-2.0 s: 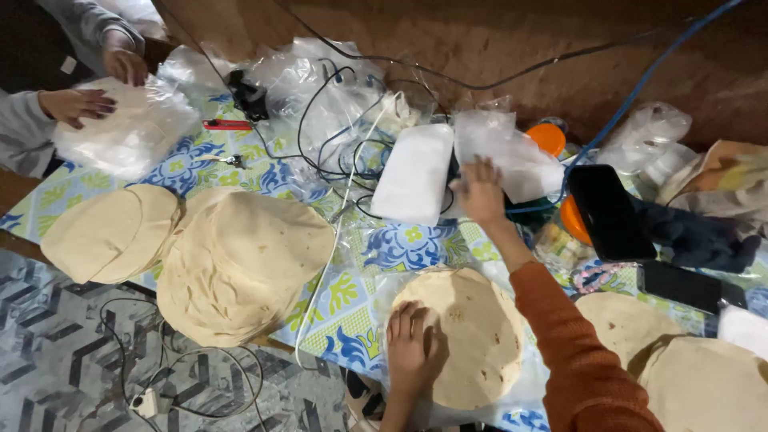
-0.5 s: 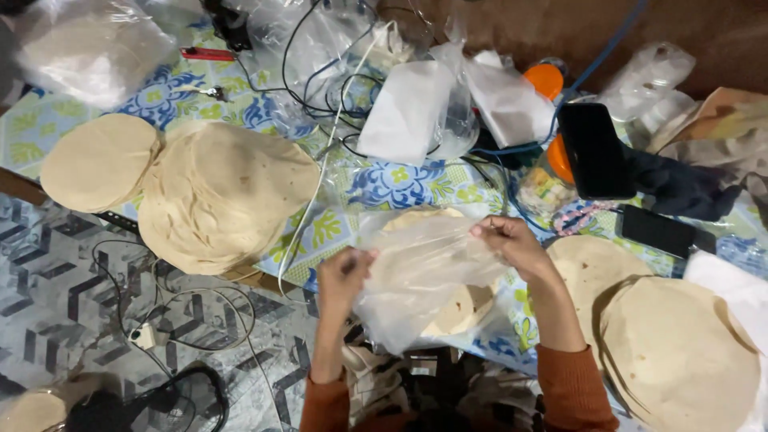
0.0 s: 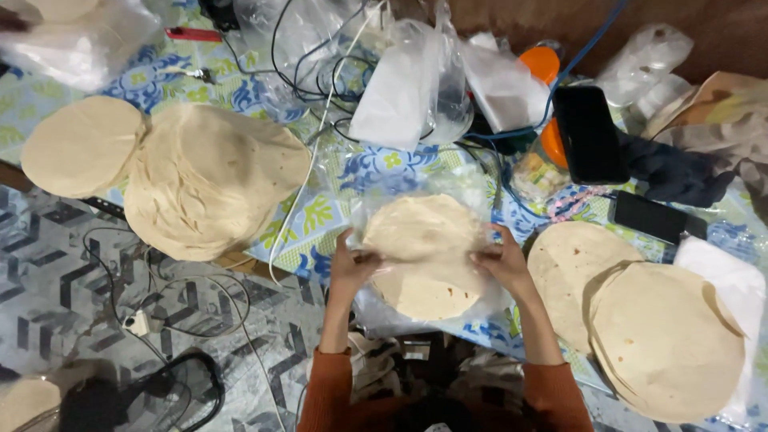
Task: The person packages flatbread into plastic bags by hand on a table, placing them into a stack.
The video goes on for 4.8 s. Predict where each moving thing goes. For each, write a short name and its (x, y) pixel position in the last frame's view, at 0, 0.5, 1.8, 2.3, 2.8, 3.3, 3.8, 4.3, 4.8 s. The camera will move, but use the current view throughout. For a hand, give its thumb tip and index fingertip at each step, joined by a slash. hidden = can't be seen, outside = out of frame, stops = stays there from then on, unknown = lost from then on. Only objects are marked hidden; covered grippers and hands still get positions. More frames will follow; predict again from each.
left hand: (381, 258)/(353, 232) (374, 299)/(350, 274) (372, 234)/(352, 221) (334, 212)/(329, 216) (362, 225)/(350, 226) (419, 241)/(413, 231) (395, 261)/(373, 233) (416, 321)/(379, 259) (403, 285)/(387, 255)
right hand: (473, 257)/(485, 227) (483, 283)/(494, 250) (447, 229)/(461, 202) (445, 230)/(455, 201) (444, 231)/(455, 202) (436, 238)/(455, 202) (438, 257)/(452, 222) (461, 299)/(481, 254) (609, 318)/(641, 299)

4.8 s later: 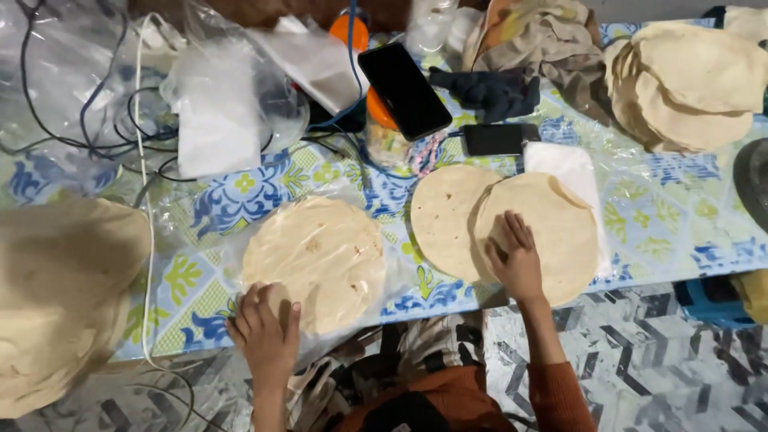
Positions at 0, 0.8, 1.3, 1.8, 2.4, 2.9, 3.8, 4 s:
round flatbread with curled edge: (538, 236) (541, 230) (543, 231) (556, 216) (315, 271) (307, 273) stops
clear plastic sheet: hidden hidden hidden hidden hidden hidden (202, 119) (214, 181)
left hand: (298, 308)/(268, 287) (325, 305)/(267, 285) (324, 306)/(267, 285) (318, 313)/(261, 293) (294, 319)/(259, 300) (254, 321)/(254, 300) (260, 303)/(237, 290) (261, 299)/(207, 293)
right hand: (487, 244)/(502, 216) (494, 251)/(489, 227) (542, 248)/(542, 244) (564, 232)/(552, 248) (360, 243)/(357, 239) (344, 243)/(347, 207) (257, 167)/(241, 162) (254, 231)/(237, 216)

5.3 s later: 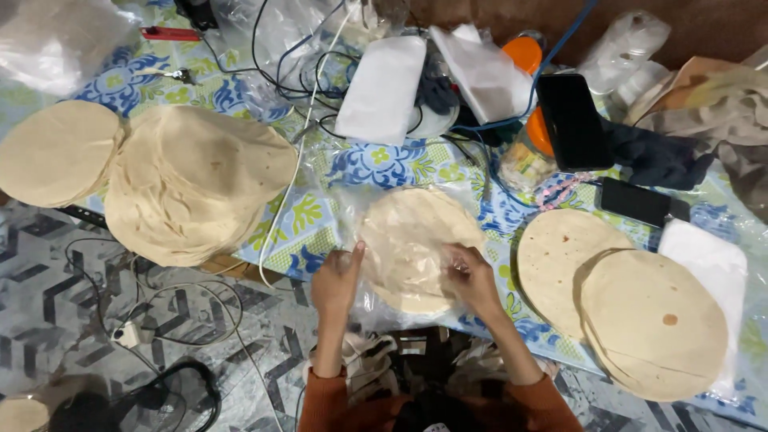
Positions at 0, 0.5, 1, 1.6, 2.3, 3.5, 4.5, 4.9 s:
clear plastic sheet: (406, 258) (414, 258) (413, 258) (312, 254) (380, 349) (413, 248) stops
left hand: (363, 248)/(347, 258) (395, 272)/(381, 263) (371, 286)/(367, 300) (268, 298)/(266, 302) (336, 327)/(329, 334) (363, 255)/(354, 260) (347, 268)/(341, 259) (394, 316)/(396, 262)
right hand: (446, 272)/(447, 243) (452, 258)/(450, 250) (470, 246)/(486, 223) (441, 255)/(450, 223) (391, 294)/(378, 294) (450, 192)/(466, 165) (428, 258)/(443, 212) (445, 287)/(453, 228)

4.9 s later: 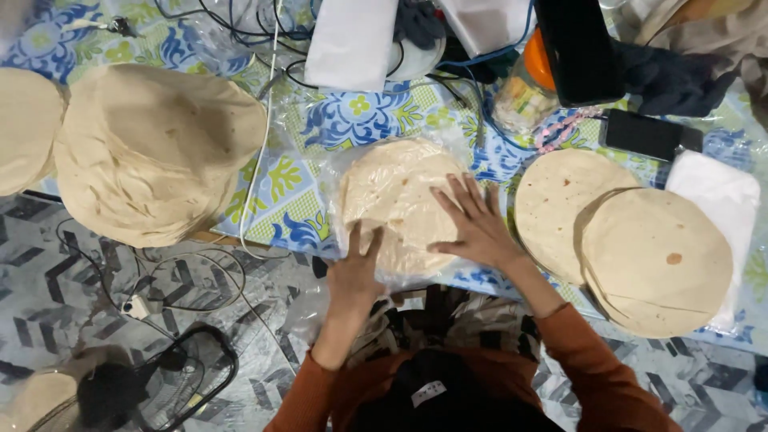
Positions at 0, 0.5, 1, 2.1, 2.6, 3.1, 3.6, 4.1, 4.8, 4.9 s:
clear plastic sheet: (314, 312) (314, 312) (314, 312) (314, 312) (314, 312) (314, 312) (314, 312) (314, 312) (425, 275) (404, 252)
round flatbread with brown spot: (658, 260) (658, 260) (658, 260) (683, 266) (694, 234) (417, 221) (408, 209) stops
left hand: (379, 284)/(378, 229) (368, 237)/(365, 227) (375, 250)/(363, 193) (377, 267)/(369, 189) (372, 267)/(362, 189) (369, 257)/(355, 194) (357, 213)/(349, 192) (369, 225)/(371, 198) (402, 227)/(375, 188) (384, 215)/(354, 183)
right hand: (431, 251)/(436, 188) (434, 239)/(444, 186) (452, 171)/(460, 144) (612, 249)/(627, 224) (760, 252)/(729, 227) (476, 188)/(467, 189) (464, 184)/(474, 159) (438, 263)/(438, 248) (471, 346)/(447, 250) (497, 232)/(419, 220)

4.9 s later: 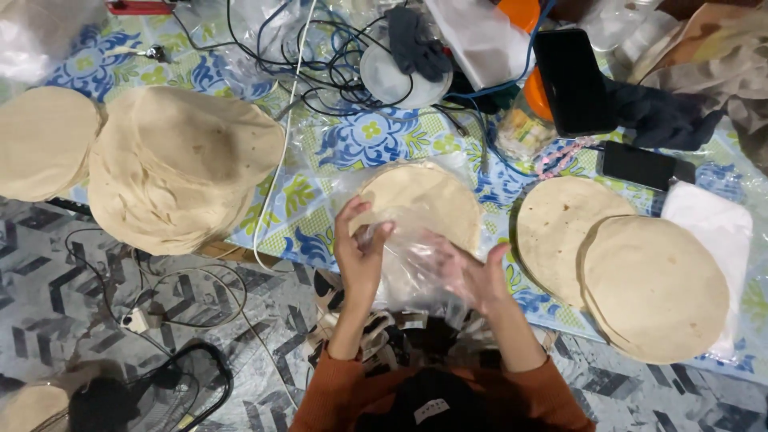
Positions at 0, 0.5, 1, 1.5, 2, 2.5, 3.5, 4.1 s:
clear plastic sheet: (410, 266) (415, 251) (410, 236) (408, 244) (405, 243) (398, 241) (406, 232) (401, 223)
folded bundle of white plastic sheets: (402, 32) (402, 32) (402, 32) (402, 32) (402, 32) (395, 109) (351, 103) (351, 103)
left hand: (393, 230)/(365, 199) (358, 212)/(340, 194) (373, 231)/(356, 198) (351, 205)/(346, 221) (351, 202)/(354, 210) (359, 219)/(346, 218) (351, 213)/(346, 215) (342, 207)/(339, 210)
right hand: (502, 248)/(426, 235) (467, 225)/(468, 227) (454, 220)/(444, 220) (476, 208)/(462, 207) (468, 204)/(458, 205) (437, 133)/(434, 123) (398, 190)/(408, 151) (441, 187)/(447, 181)

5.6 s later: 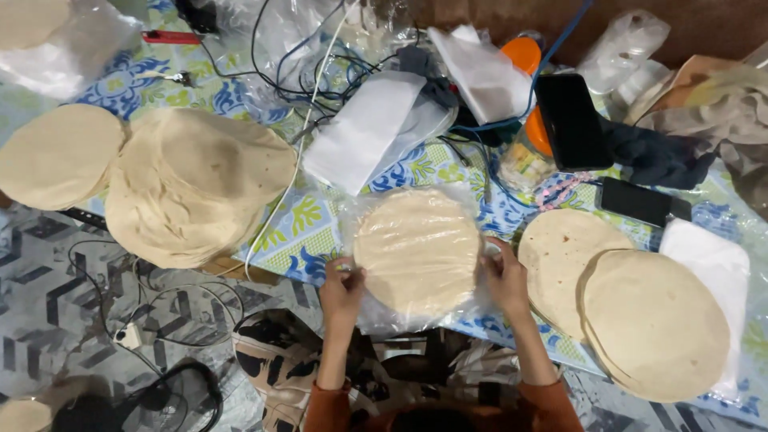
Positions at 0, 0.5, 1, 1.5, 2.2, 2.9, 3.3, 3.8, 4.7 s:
round flatbread: (656, 324) (656, 324) (656, 324) (656, 324) (760, 319) (425, 229) (424, 253) stops
left hand: (365, 272)/(347, 262) (373, 263)/(358, 240) (428, 258)/(380, 217) (427, 255)/(377, 213) (420, 252)/(372, 213) (379, 239)/(366, 218) (377, 241)/(366, 231) (369, 226)/(356, 209) (347, 172)/(320, 157)
right hand: (483, 260)/(489, 239) (481, 253)/(479, 228) (424, 238)/(426, 204) (552, 260)/(572, 244) outside/(766, 365) (445, 257)/(456, 236) (468, 280)/(474, 275) (419, 281)/(420, 250) (421, 254)/(419, 242)

